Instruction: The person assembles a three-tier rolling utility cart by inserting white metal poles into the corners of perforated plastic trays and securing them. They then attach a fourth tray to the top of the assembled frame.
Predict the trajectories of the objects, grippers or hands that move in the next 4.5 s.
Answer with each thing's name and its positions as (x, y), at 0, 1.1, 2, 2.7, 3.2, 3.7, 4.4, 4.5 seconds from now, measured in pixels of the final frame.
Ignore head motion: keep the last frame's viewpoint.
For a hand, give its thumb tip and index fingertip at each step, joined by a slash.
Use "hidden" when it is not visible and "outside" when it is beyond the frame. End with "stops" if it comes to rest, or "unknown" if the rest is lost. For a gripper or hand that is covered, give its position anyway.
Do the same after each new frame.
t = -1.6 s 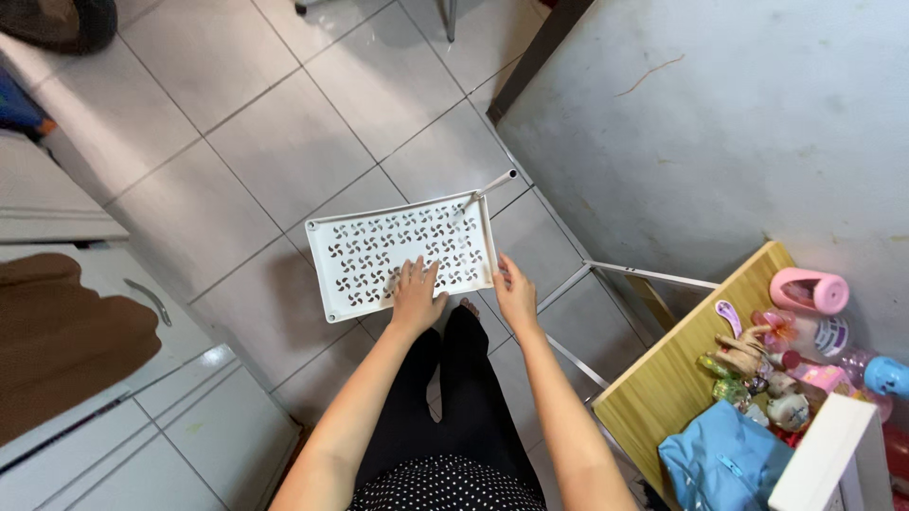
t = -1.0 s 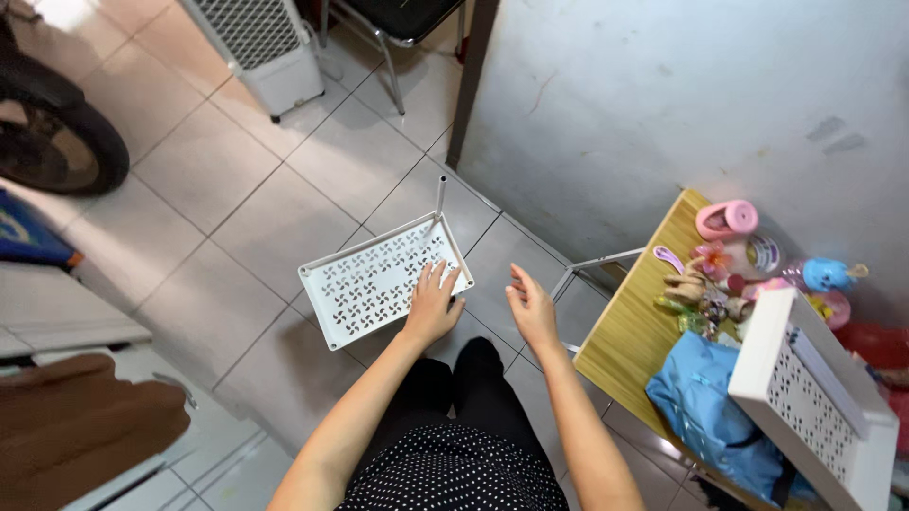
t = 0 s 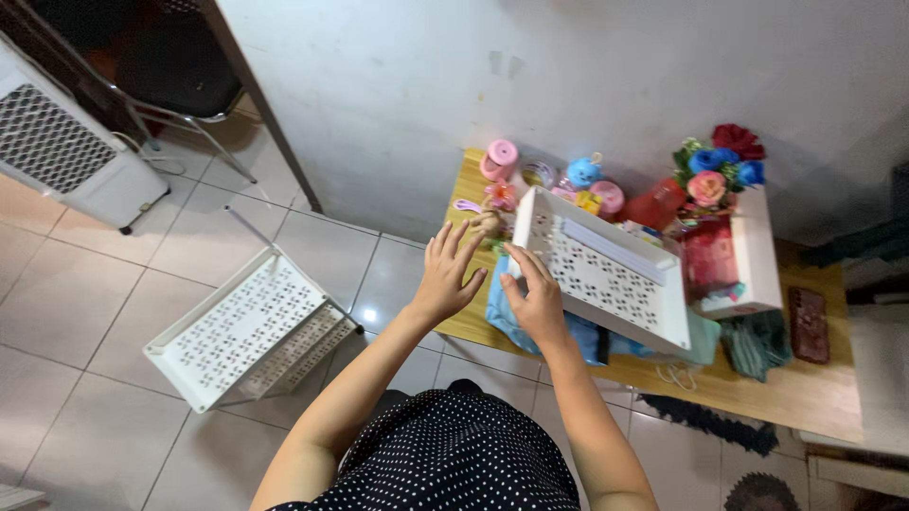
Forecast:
white metal pole: (611, 250) (632, 245) (618, 204) (522, 207) (378, 260) (341, 311) (336, 288) (333, 286)
left hand: (484, 273)/(481, 232) (580, 274)/(575, 236) (582, 271)/(576, 234) (500, 300)/(487, 279) (345, 341)/(344, 343) (291, 371)/(286, 357) (283, 352)/(267, 340) (284, 352)/(268, 340)
right hand: (504, 275)/(508, 245) (629, 249)/(635, 240) (626, 221)/(629, 215) (524, 201)/(520, 197) (357, 296)/(354, 297) (315, 325)/(314, 330) (316, 295)/(319, 295) (313, 293)/(317, 293)

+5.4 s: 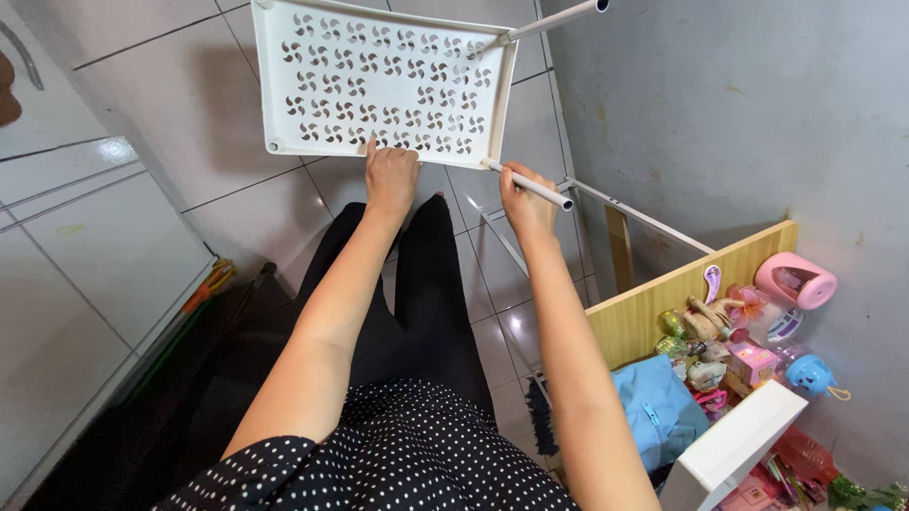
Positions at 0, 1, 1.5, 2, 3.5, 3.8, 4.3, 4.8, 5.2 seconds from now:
white metal pole: (528, 183) (526, 191) (526, 187) (553, 151) stops
white metal pole: hidden hidden hidden hidden (789, 474) (789, 474) (777, 455) (878, 499) outside
left hand: (419, 164)/(413, 166) (422, 167)/(417, 167) (436, 202)/(440, 168) (453, 243)/(463, 207) outside (799, 501)/(847, 496) (800, 505)/(845, 500) outside outside
right hand: (506, 170)/(508, 169) (506, 171)/(506, 171) (500, 188)/(524, 165) (518, 259)/(541, 236) outside (795, 503)/(815, 497) (770, 465)/(777, 465) outside/(849, 502) outside

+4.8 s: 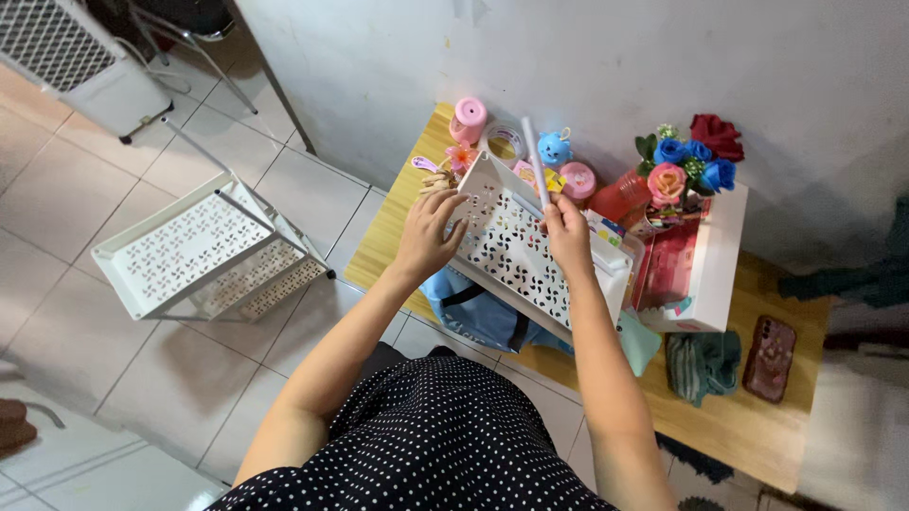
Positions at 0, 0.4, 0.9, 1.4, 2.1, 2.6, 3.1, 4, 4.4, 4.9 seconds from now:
white metal pole: (538, 176) (486, 170) (329, 209) (183, 265) (99, 271) (85, 239) (57, 244) (19, 261) stops
left hand: (465, 223)/(465, 196) (425, 234)/(422, 215) (292, 287)/(291, 287) (150, 339)/(147, 346) (63, 347)/(47, 335) (57, 332)/(43, 328) (91, 320)/(77, 316) (125, 314)/(110, 301) stops
right hand: (547, 206)/(539, 196) (481, 192)/(475, 179) (325, 223)/(325, 214) (179, 288)/(178, 290) (88, 292)/(89, 297) (73, 254)/(82, 260) (50, 259)/(63, 261) (26, 274)/(36, 271) stops

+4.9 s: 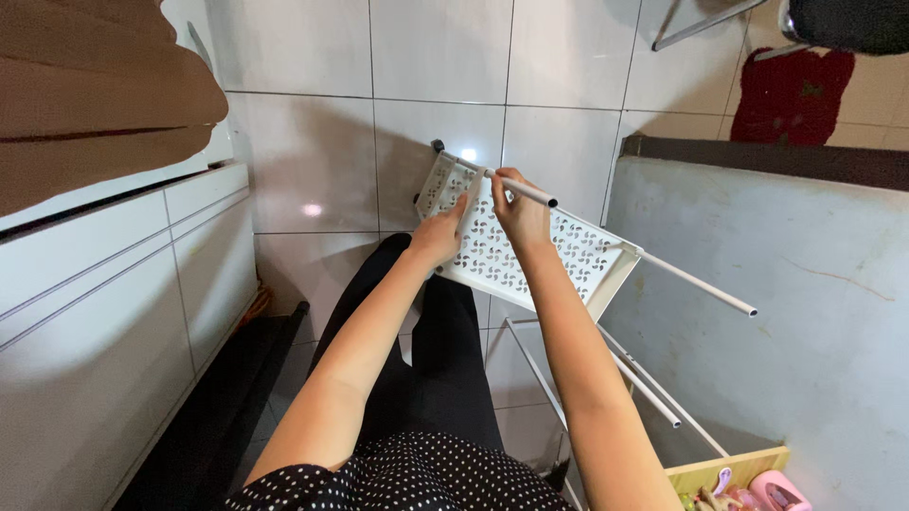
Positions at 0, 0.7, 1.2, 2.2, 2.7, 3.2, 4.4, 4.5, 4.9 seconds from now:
white metal pole: (520, 187) (529, 192) (532, 197) (512, 170) stops
left hand: (456, 236)/(462, 191) (456, 230)/(459, 193) (458, 235)/(463, 199) (475, 243)/(480, 205) (528, 290)/(555, 263) (622, 438)/(674, 431) outside outside outside
right hand: (493, 175)/(497, 172) (515, 155)/(507, 190) (513, 164)/(504, 190) (527, 206)/(547, 181) (564, 302)/(589, 280) (628, 452)/(671, 447) outside outside outside

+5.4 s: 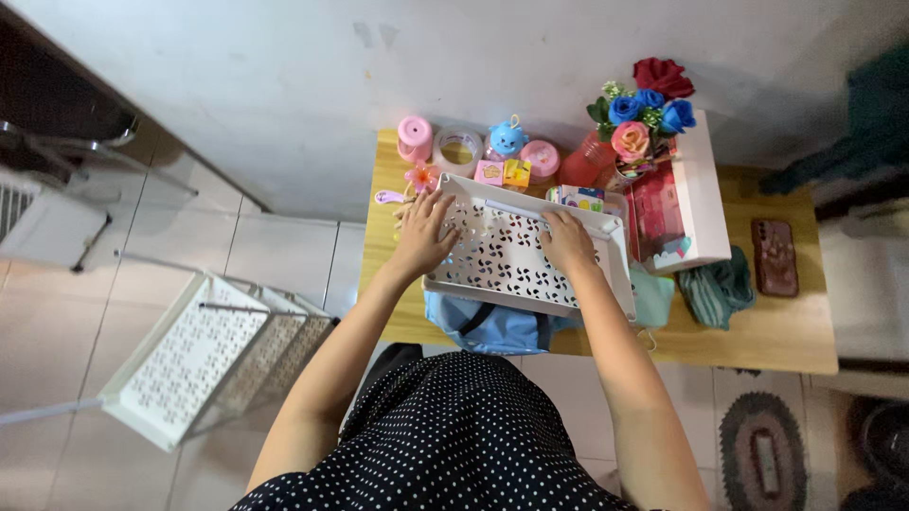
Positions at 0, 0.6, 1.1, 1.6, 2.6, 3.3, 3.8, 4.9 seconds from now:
white metal pole: (541, 217) (522, 200) (451, 219) (305, 275) (122, 414) (129, 396) (128, 406) (104, 428)
left hand: (457, 232)/(450, 197) (453, 235)/(450, 217) (420, 280)/(414, 264) (321, 371)/(318, 361) (102, 492)/(99, 482) (140, 475)/(140, 471) (177, 432)/(175, 429) (162, 422)/(164, 411)
right hand: (543, 235)/(545, 213) (537, 215)/(540, 207) (452, 223)/(440, 218) (304, 288)/(295, 279) (104, 444)/(110, 447) (112, 415)/(122, 415) (114, 422)/(123, 419) (92, 438)/(100, 434)

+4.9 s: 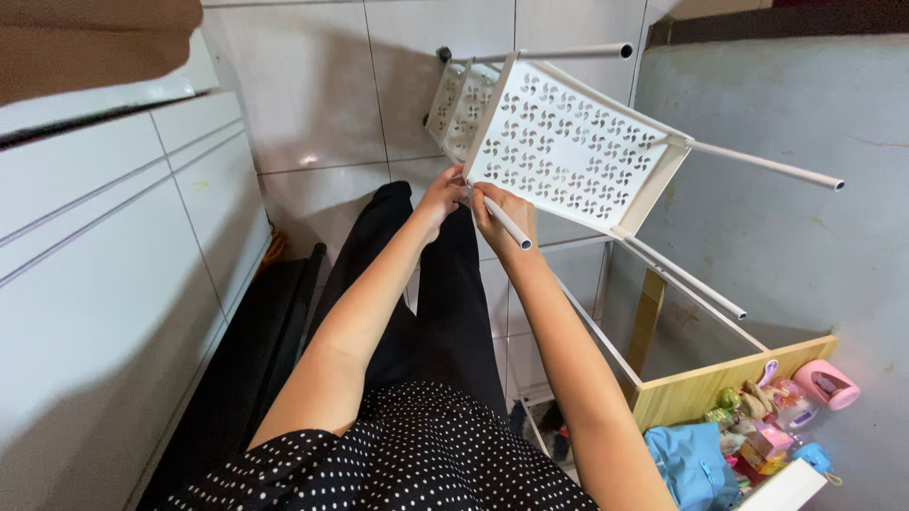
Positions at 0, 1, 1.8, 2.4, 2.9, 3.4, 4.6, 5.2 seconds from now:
white metal pole: (500, 217) (479, 191) hidden hidden (463, 163) stops
white perforated plastic tray: (784, 490) (784, 490) (784, 490) (784, 490) (784, 490) (784, 490) outside outside
left hand: (462, 191)/(465, 169) (516, 206)/(526, 200) (494, 200)/(497, 174) (531, 268)/(564, 240) (642, 421)/(687, 416) outside outside/(829, 491) outside/(812, 508)
right hand: (477, 190)/(478, 189) (480, 195)/(484, 190) (498, 228)/(515, 197) (569, 337)/(597, 321) (644, 481)/(681, 474) outside outside outside

